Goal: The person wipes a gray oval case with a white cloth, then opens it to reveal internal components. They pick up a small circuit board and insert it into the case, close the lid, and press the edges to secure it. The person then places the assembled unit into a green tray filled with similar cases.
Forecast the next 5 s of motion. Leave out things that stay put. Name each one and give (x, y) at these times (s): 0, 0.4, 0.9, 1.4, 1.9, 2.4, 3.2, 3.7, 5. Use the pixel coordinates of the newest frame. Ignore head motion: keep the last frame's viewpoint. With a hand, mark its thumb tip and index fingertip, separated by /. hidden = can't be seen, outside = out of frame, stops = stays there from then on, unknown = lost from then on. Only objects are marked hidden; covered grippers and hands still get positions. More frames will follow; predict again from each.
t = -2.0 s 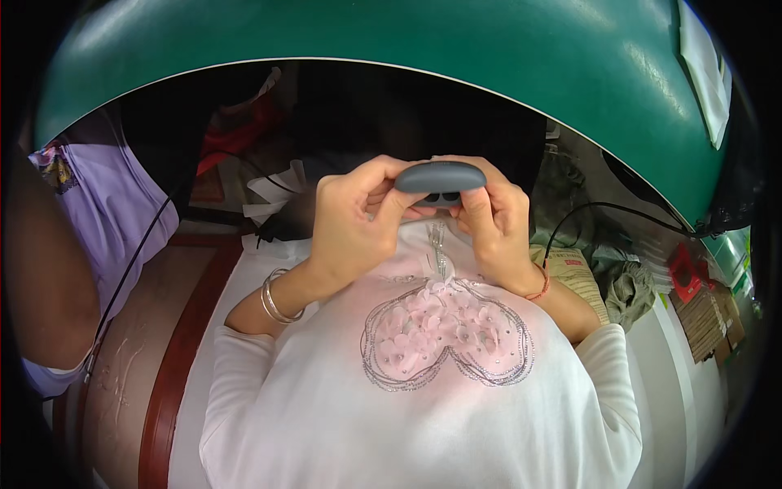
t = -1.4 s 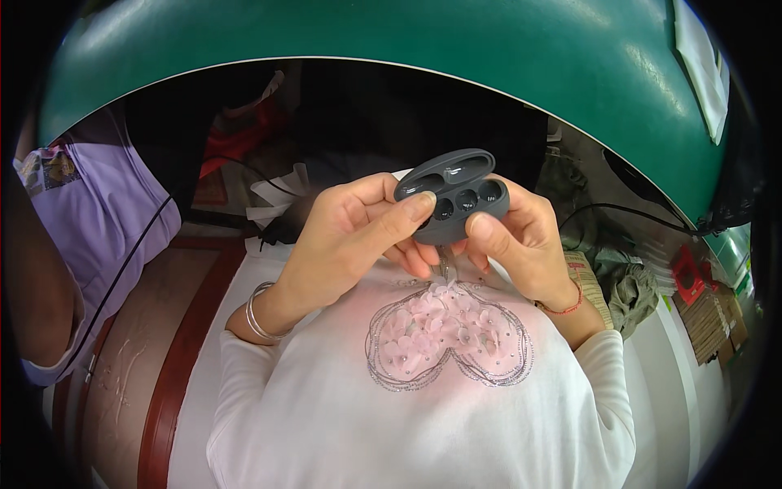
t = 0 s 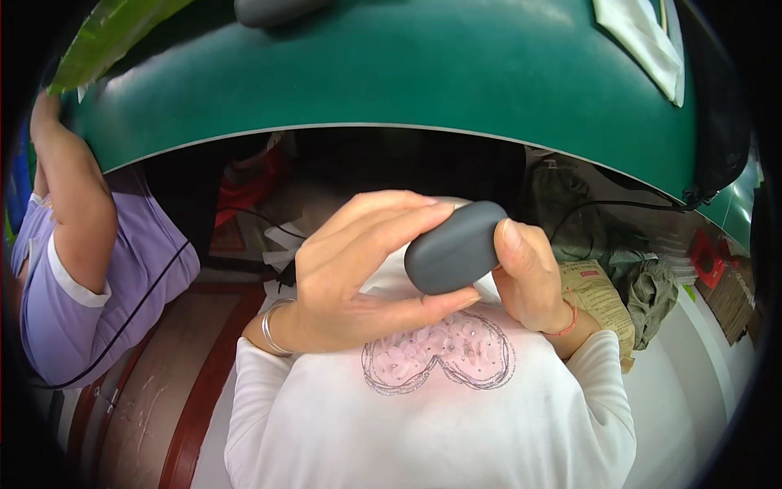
gray oval earbud case: (456, 247) (535, 240) (579, 239) (590, 236) (651, 205) (672, 193) (614, 188) (636, 204) (608, 205)
white cloth: (643, 43) (643, 43) (643, 43) (643, 43) (651, 33) (617, 51) (589, 133) (609, 147) (528, 214)
left hand: (451, 289)/(452, 204) (511, 289)/(514, 189) (539, 284)/(569, 185) (555, 294)/(585, 185) (635, 51)/(641, 33) (582, 14)/(591, 6) (535, 198)/(618, 179) (532, 183)/(618, 162) (489, 263)/(555, 253)
right hand: (504, 219)/(444, 246) (565, 316)/(534, 167) (627, 307)/(569, 170) (632, 285)/(574, 166) (683, 240)/(637, 145) (720, 223)/(650, 104) (670, 165)/(601, 124) (689, 154)/(621, 136) (668, 167)/(583, 149)

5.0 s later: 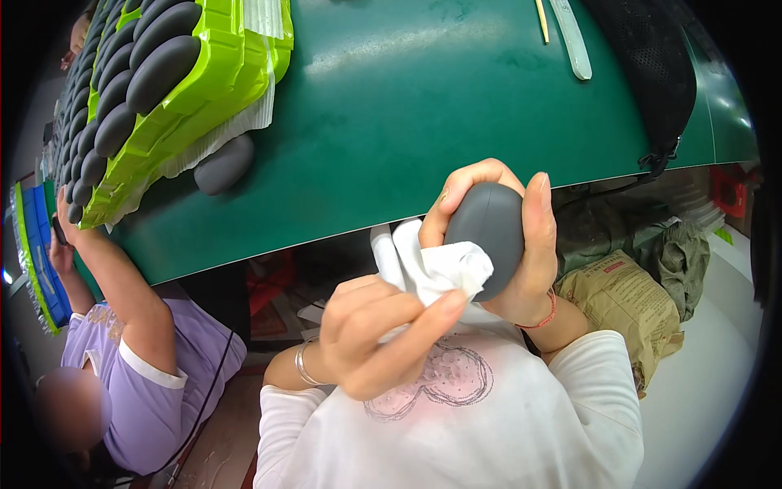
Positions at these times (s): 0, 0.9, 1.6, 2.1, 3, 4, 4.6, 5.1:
gray oval earbud case: (485, 240) (457, 271) (458, 265) (449, 267) (450, 203) (438, 227) (452, 213) (437, 218)
white cloth: (434, 267) (430, 217) (405, 232) (398, 234) (419, 237) (418, 271) (463, 265) (343, 251)
left hand: (424, 311)/(453, 294) (412, 260)/(433, 219) (382, 280)/(390, 243) (385, 274)/(389, 245) (434, 261)/(433, 249) (431, 295)/(443, 279) (440, 289)/(475, 275) (352, 310)/(344, 272)
right hand: (552, 166)/(446, 202) (499, 203)/(424, 227) (502, 188)/(418, 239) (499, 203)/(406, 232) (517, 160)/(421, 125) (464, 159)/(394, 182) (487, 153)/(409, 160) (459, 142)/(389, 162)

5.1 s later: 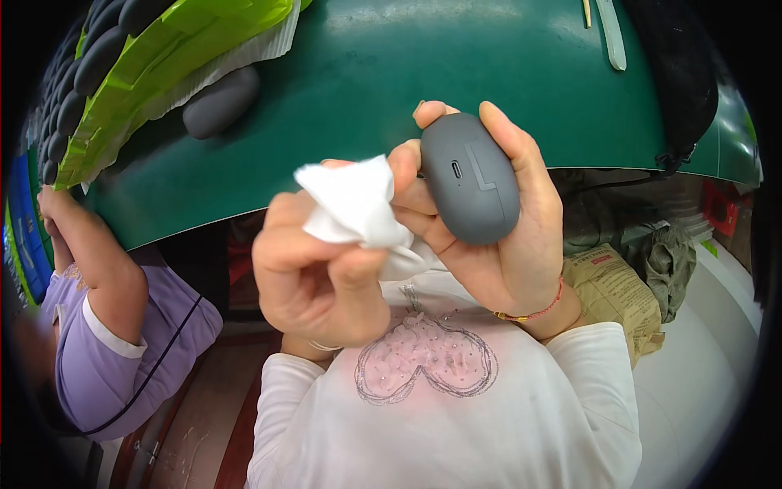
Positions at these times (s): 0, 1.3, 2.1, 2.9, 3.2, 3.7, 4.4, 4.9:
gray oval earbud case: (469, 178) (468, 182) hidden (620, 127) (439, 69) (365, 142) (378, 173) (396, 187)
white cloth: (358, 208) (335, 209) hidden (506, 51) stops
left hand: (376, 281)/(361, 232) (317, 262)/(312, 234) (476, 168)/(475, 181) (575, 173)/(601, 102) (432, 136)/(388, 35) (357, 203)/(326, 110) (322, 196)/(335, 144) (346, 203)/(372, 184)
right hand: (500, 99)/(420, 109) (510, 100)/(434, 112) (521, 139)/(442, 130) (671, 109)/(611, 47) (545, 58)/outside (400, 194)/(392, 83) (467, 150)/(390, 112) (446, 177)/(404, 156)

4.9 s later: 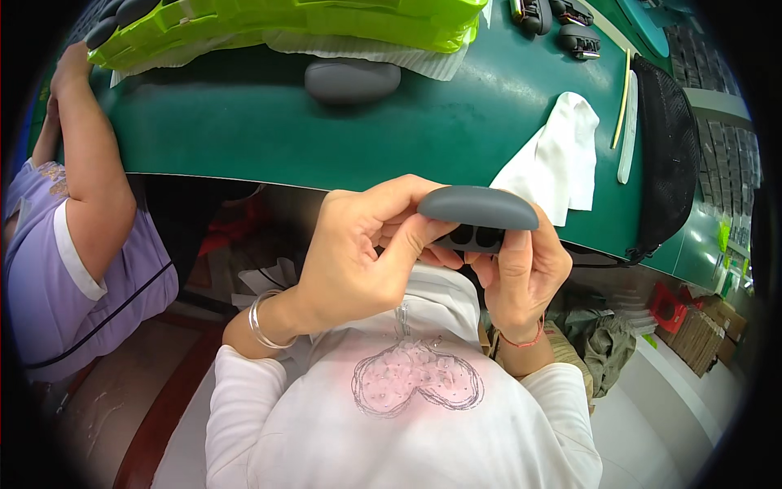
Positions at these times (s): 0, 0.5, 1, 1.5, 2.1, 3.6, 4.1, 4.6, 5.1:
gray oval earbud case: (478, 218) (476, 213) (475, 208) (477, 217) (501, 70) hidden hidden hidden hidden
gray lidded case insert with red circuit board: (532, 15) (532, 15) (532, 15) (532, 15) (532, 15) (532, 15) (532, 7) (535, 119) (497, 187)
hollow gray case shell: hidden hidden hidden hidden hidden outside (480, 112) (468, 114) (468, 114)
left hand: (441, 216)/(460, 209) (415, 199)/(452, 227) (437, 220)/(445, 194) (429, 236)/(435, 165) (321, 165)/(349, 130) (382, 202)/(401, 186) (459, 137)/(471, 96) (502, 151)/(492, 80) (490, 213)/(481, 152)
right hand: (513, 223)/(485, 198) (545, 198)/(469, 217) (481, 253)/(476, 212) (473, 247)/(477, 208) (514, 99)/(499, 26) unknown

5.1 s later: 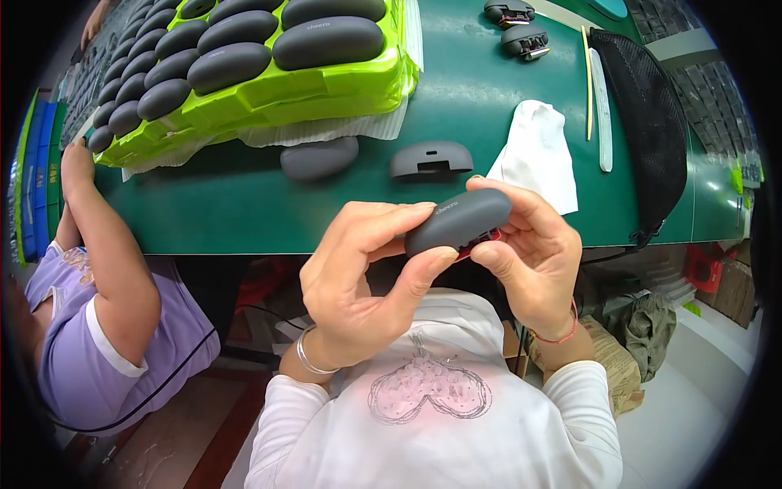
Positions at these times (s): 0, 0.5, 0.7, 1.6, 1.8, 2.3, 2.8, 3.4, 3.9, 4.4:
gray lidded case insert with red circuit board: (459, 226) (442, 268) (429, 290) (418, 295) (420, 294) (419, 284) (424, 282) (438, 305) (433, 307) (444, 304)
left hand: (452, 254)/(429, 205) (415, 268)/(406, 228) (409, 293)/(401, 252) (402, 295)/(390, 254) (396, 290)/(391, 255) (372, 261)/(395, 244) (386, 290)/(391, 251) (407, 322)/(407, 312) (407, 325)/(405, 323) (421, 334)/(423, 316)
right hand: (473, 252)/(476, 179) (455, 304)/(453, 254) (439, 319)/(440, 274) (431, 331)/(423, 282) (432, 327)/(430, 280) (441, 324)/(448, 284) (441, 312)/(452, 285) (459, 290)/(443, 285) (454, 288)/(447, 288) (449, 292)/(439, 269)

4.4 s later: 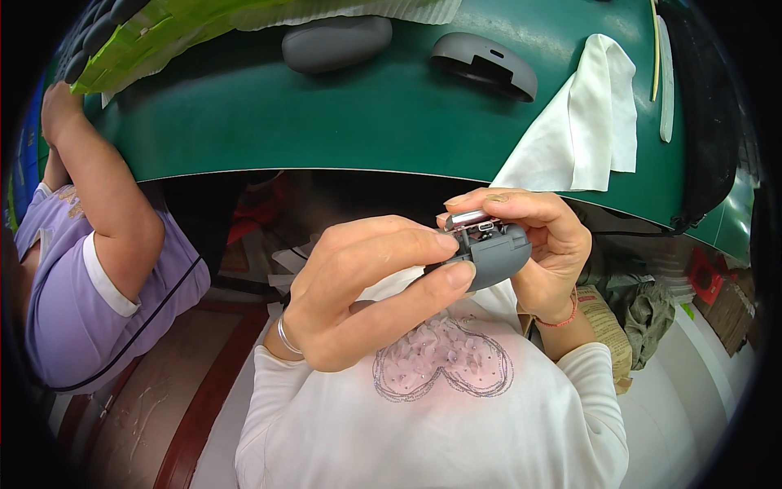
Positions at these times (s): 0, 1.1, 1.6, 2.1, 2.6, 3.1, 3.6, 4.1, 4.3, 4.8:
gray lidded case insert with red circuit board: (481, 251) (454, 222) (454, 221) (446, 224) (440, 221) (441, 222) (469, 233) (474, 240) stops
left hand: (446, 286)/(458, 265) (443, 251)/(416, 192) (440, 247)/(421, 188) (428, 236)/(426, 185) (424, 231)/(423, 181) (431, 240)/(422, 185) (470, 279)/(443, 208) (443, 261)/(447, 247) (433, 258)/(443, 252) (444, 273)/(427, 242)
right hand: (484, 235)/(483, 204) (470, 255)/(468, 201) (477, 250)/(469, 209) (480, 249)/(466, 217) (474, 243)/(461, 216) (462, 246)/(457, 208) (511, 225)/(476, 209) (531, 238)/(471, 179) (508, 243)/(472, 175) (515, 241)/(468, 180)

